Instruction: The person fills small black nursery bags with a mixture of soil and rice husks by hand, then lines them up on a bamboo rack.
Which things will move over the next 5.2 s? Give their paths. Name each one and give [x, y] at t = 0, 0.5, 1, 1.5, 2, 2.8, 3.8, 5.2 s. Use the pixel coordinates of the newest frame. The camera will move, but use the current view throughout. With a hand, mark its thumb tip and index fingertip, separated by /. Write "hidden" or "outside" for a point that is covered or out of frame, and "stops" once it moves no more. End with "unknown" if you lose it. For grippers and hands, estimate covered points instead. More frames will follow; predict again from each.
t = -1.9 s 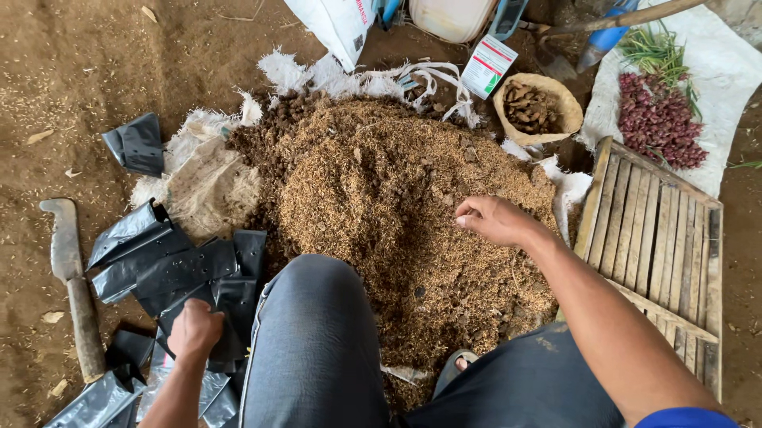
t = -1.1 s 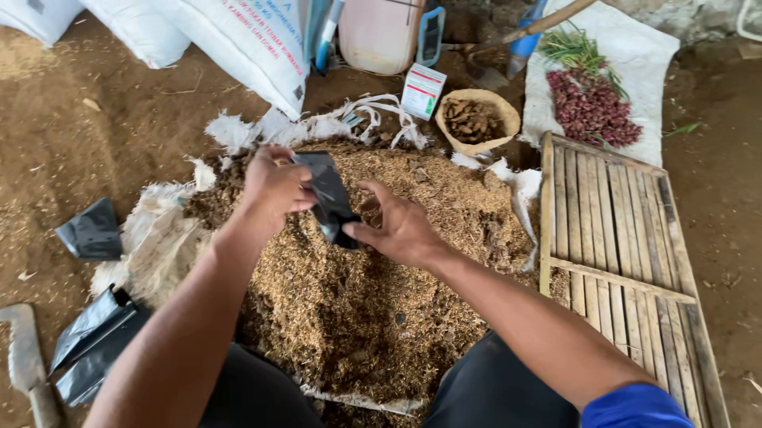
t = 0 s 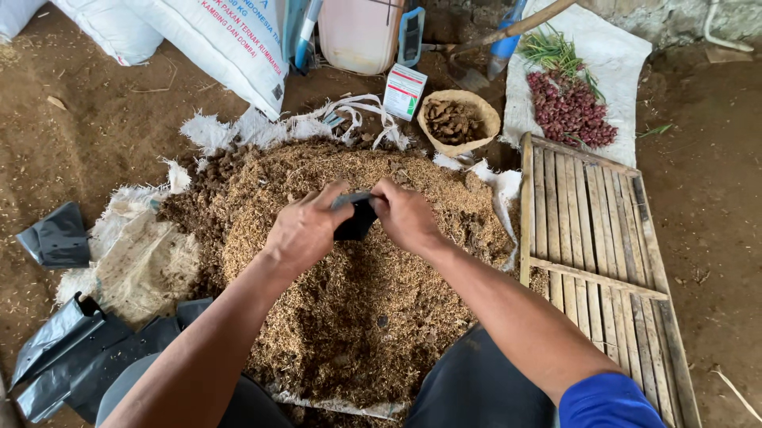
small black plastic nursery bag: [354, 216] [346, 222] [303, 225] [289, 241] [304, 236] [349, 247] [323, 251] [306, 245]
left hand: [336, 218]/[354, 209] [329, 224]/[325, 230] [273, 232]/[288, 222] [262, 249]/[274, 238] [276, 238]/[295, 220] [329, 244]/[336, 242] [320, 234]/[324, 236] [285, 243]/[288, 247]
right hand: [374, 206]/[369, 203] [369, 216]/[362, 212] [351, 243]/[359, 227] [319, 303]/[335, 265] [355, 332]/[338, 322] [348, 183]/[365, 158] [330, 241]/[330, 203] [335, 249]/[338, 209]

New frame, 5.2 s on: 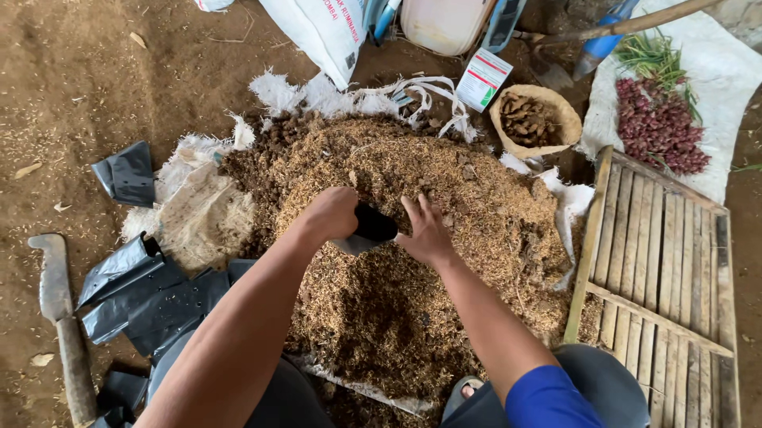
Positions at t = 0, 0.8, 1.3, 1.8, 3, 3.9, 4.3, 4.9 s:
small black plastic nursery bag: [368, 228] [376, 233] [391, 254] [387, 259] [374, 246] [372, 248] [375, 250] [378, 269]
left hand: [348, 223]/[348, 226] [348, 232]/[360, 232] [372, 253]/[372, 250] [364, 256]/[367, 258] [356, 244]/[358, 241] [347, 251]/[352, 248] [351, 250]/[358, 250] [371, 264]/[375, 264]
right hand: [396, 238]/[404, 197] [377, 309]/[379, 287] [384, 343]/[385, 310] [418, 261]/[424, 252] [400, 291]/[393, 288] [382, 337]/[373, 315] [422, 272]/[424, 264] [403, 224]/[415, 216]

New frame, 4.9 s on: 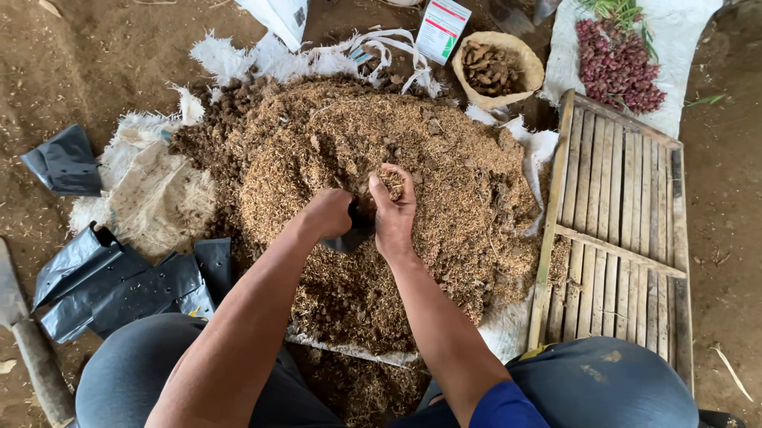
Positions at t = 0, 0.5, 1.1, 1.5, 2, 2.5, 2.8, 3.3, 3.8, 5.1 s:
left hand: [342, 225]/[347, 226] [336, 226]/[341, 226] [333, 223]/[339, 226] [329, 226]/[336, 228] [336, 230]/[342, 232] [329, 224]/[333, 222] [328, 223]/[333, 222] [332, 227]/[336, 225] [329, 226]/[335, 226] [335, 239]/[358, 237]
right hand: [368, 178]/[380, 169] [372, 181]/[364, 164] [362, 292]/[378, 275] [374, 297]/[374, 281] [393, 184]/[403, 178] [389, 177]/[361, 174] [373, 182]/[358, 177] [358, 212]/[356, 192] [378, 193]/[377, 194] [357, 220]/[361, 216]

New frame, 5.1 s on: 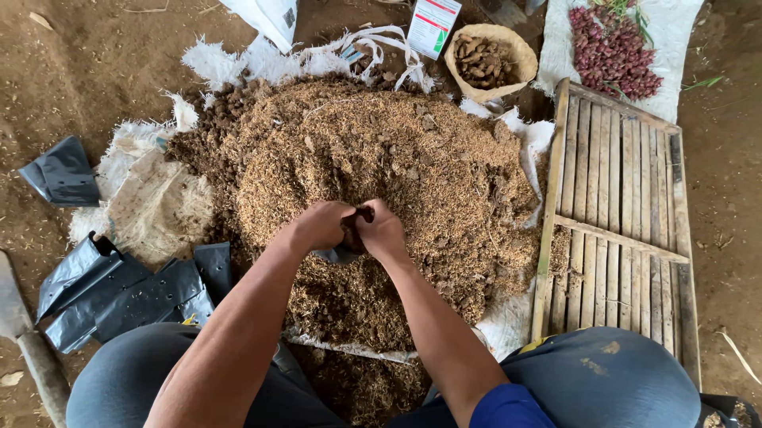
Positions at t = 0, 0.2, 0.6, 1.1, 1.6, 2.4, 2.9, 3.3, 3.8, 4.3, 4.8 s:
small black plastic nursery bag: [348, 237] [352, 237] [355, 235] [361, 230] [359, 228] [356, 229] [361, 229] stops
left hand: [332, 238]/[355, 236] [338, 237]/[356, 230] [337, 244]/[347, 241] [338, 230]/[351, 226] [342, 222]/[349, 212] [335, 232]/[348, 216] [343, 228]/[359, 214] [351, 225]/[367, 210] [346, 221]/[361, 210] [345, 225]/[355, 222] [349, 220]/[361, 216]
right hand: [354, 219]/[357, 214] [359, 215]/[370, 223] [369, 225]/[372, 218] [384, 223]/[376, 202] [396, 231]/[394, 217] [402, 298]/[403, 278] [424, 221]/[421, 219] [396, 184]/[401, 176] [392, 187]/[377, 178] [409, 219]/[436, 197] [373, 247]/[385, 226]

